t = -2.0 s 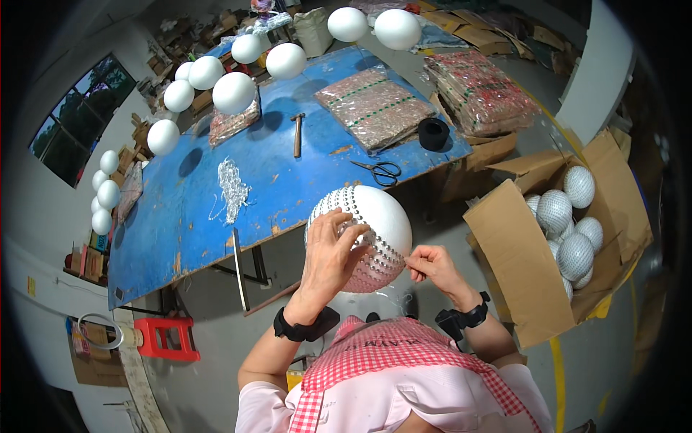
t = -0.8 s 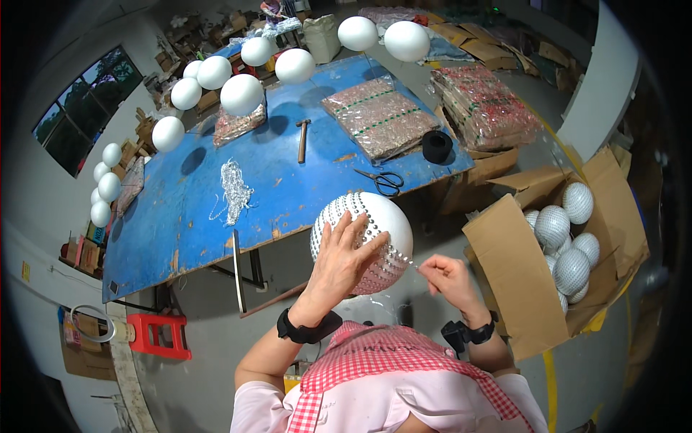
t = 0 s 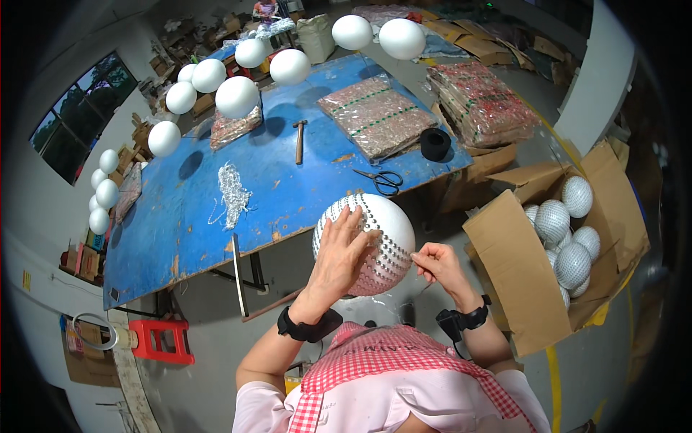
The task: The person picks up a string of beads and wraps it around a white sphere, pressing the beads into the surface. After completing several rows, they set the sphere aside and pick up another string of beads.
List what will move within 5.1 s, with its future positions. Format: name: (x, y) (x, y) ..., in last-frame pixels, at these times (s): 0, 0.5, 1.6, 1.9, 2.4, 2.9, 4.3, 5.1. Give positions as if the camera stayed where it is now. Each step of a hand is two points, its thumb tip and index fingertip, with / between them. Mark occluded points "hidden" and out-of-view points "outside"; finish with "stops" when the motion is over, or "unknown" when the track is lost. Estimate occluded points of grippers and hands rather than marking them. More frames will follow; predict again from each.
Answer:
white foam sphere with silver bead rows: (364, 245) (363, 243) (366, 244) (372, 247) (378, 248) (377, 250) stops
string of silver beads: (404, 251) (408, 257) (413, 256) (414, 267) (419, 261) (409, 267) (414, 268) (417, 277)
left hand: (371, 255)/(375, 230) (380, 248)/(387, 227) (380, 250)/(391, 228) (385, 259)/(398, 241) (387, 260)/(402, 244) (387, 264)/(400, 239) (391, 272)/(406, 257) (392, 278)/(408, 262)
right hand: (414, 255)/(417, 265) (418, 257)/(422, 262) (419, 253)/(423, 260) (422, 269)/(425, 272) (429, 269)/(428, 281) (417, 268)/(420, 280) (423, 272)/(423, 278) (423, 288)/(423, 297)

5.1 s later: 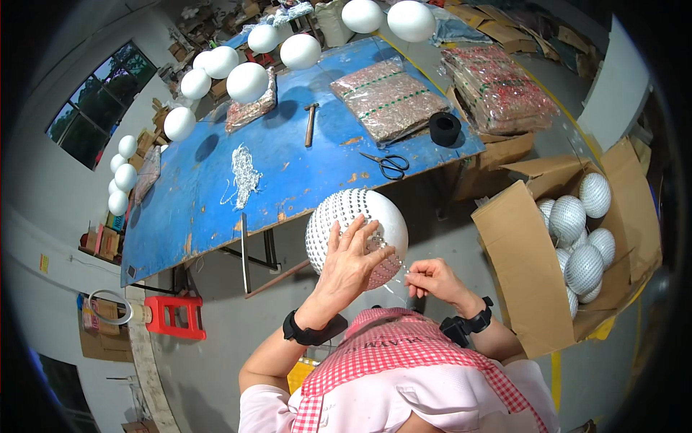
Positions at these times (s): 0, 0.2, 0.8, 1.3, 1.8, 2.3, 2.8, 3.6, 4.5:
string of silver beads: (401, 266) (399, 268) (399, 259) (394, 267) (398, 273) (393, 270) (387, 265) (389, 267) (394, 267)
left hand: (373, 264)/(389, 250) (369, 265)/(392, 251) (381, 274)/(395, 248) (380, 274)/(393, 256) (362, 262)/(376, 241) (367, 266)/(384, 249) (361, 262)/(376, 237) (368, 272)/(380, 251) (363, 266)/(376, 247)

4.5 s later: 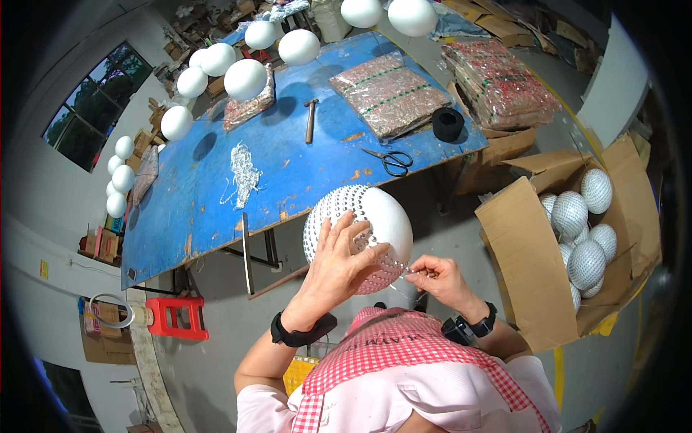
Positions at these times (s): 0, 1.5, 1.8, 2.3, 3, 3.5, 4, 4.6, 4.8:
string of silver beads: (404, 268) (399, 254) (401, 250) (402, 250) (399, 241) (402, 236) (412, 244) stops
left hand: (373, 269)/(387, 250) (364, 253)/(378, 232) (366, 253)/(377, 231) (368, 254)/(384, 239) (367, 247)/(380, 226) (370, 243)/(384, 222) (374, 236)/(388, 221) (375, 242)/(388, 221) (376, 243)/(393, 225)
right hand: (411, 274)/(410, 277) (406, 261)/(408, 272) (411, 252)/(411, 262) (407, 260)/(409, 268) (406, 245)/(409, 258) (407, 238)/(409, 245) (417, 240)/(416, 254) (413, 243)/(414, 255) (415, 246)/(415, 252)

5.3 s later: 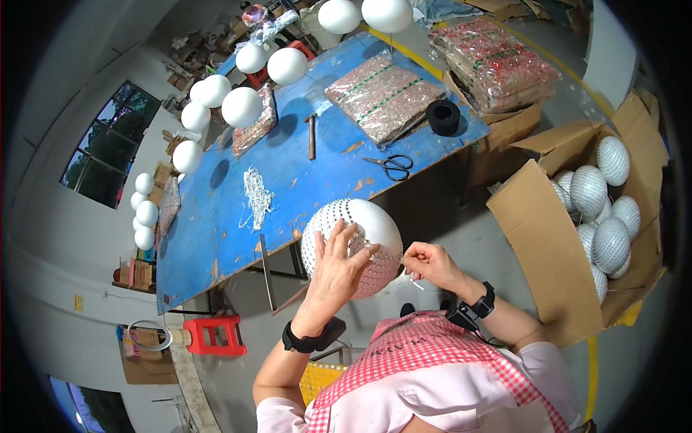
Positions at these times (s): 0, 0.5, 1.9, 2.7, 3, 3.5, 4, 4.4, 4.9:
white foam sphere with silver bead rows: (351, 248) (355, 249) (357, 253) (353, 257) (354, 257) (351, 258) (344, 260) stops
string of silver beads: (397, 257) (402, 259) (398, 262) (398, 275) (399, 274) (399, 279) (398, 275) (396, 279) (379, 268)
left hand: (362, 265)/(377, 247) (362, 269)/(377, 248) (377, 278)/(388, 254) (370, 282)/(388, 262) (369, 284)/(389, 265) (375, 289)/(386, 265) (362, 290)/(374, 271) (354, 282)/(371, 263) (352, 280)/(369, 263)
right hand: (403, 260)/(407, 267) (409, 257)/(412, 260) (407, 264)/(413, 274) (404, 273)/(408, 283) (402, 274)/(406, 285) (407, 276)/(409, 279) (402, 273)/(407, 280) (396, 289)/(396, 278) (403, 280)/(380, 271)

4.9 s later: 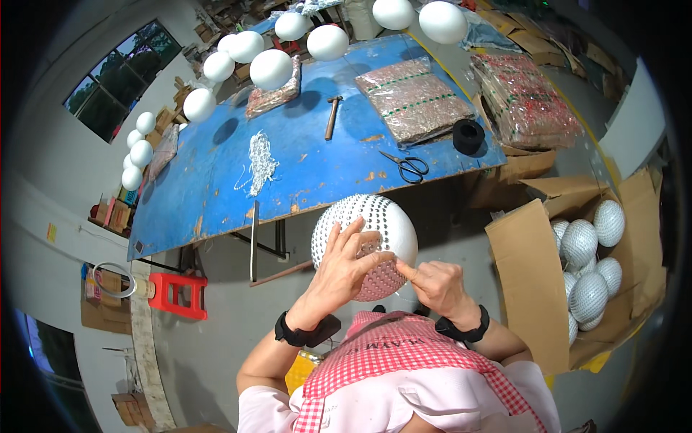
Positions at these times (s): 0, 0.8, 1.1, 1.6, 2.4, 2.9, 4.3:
string of silver beads: (396, 261) (407, 269) (403, 274) (403, 268) (399, 272) (409, 277) (417, 274)
left hand: (366, 266)/(390, 253) (377, 279)/(394, 257) (374, 278)/(387, 251) stops
right hand: (415, 278)/(398, 263) (415, 274)/(412, 278) (412, 284)/(413, 288) (414, 281)/(414, 273) (405, 276)/(409, 281) (409, 286)/(412, 274) (411, 417)/(392, 416)

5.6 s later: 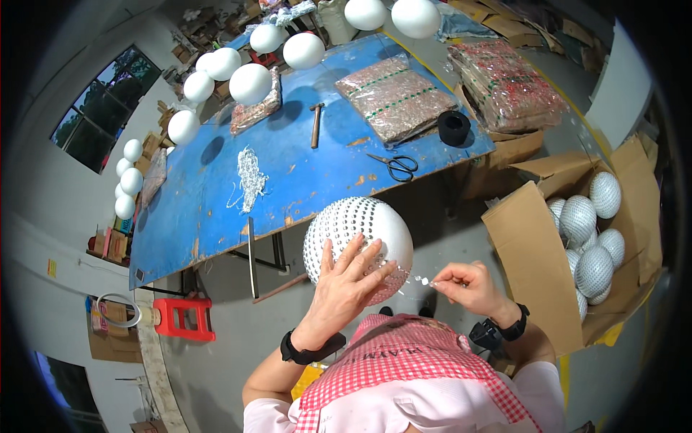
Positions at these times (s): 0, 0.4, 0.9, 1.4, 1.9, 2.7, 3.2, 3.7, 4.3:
string of silver beads: (422, 280) (433, 276) (409, 278) (402, 269) (399, 265) (396, 256) (396, 254) (389, 246) (386, 241)
left hand: (377, 289)/(394, 266) (378, 288)/(393, 266) (378, 287)/(393, 266) (377, 285)/(392, 258) (370, 284)/(387, 262) (375, 277)/(393, 255) (364, 268)/(391, 247) (359, 253)/(376, 233) (371, 253)/(381, 231)
right hand: (435, 288)/(433, 286) (427, 282)/(428, 271) (413, 282)/(416, 292) (405, 272)/(410, 276) (406, 268)/(409, 268) (400, 259)/(403, 265) (399, 260)/(403, 260) (409, 263)/(394, 251) (407, 256)/(391, 243)

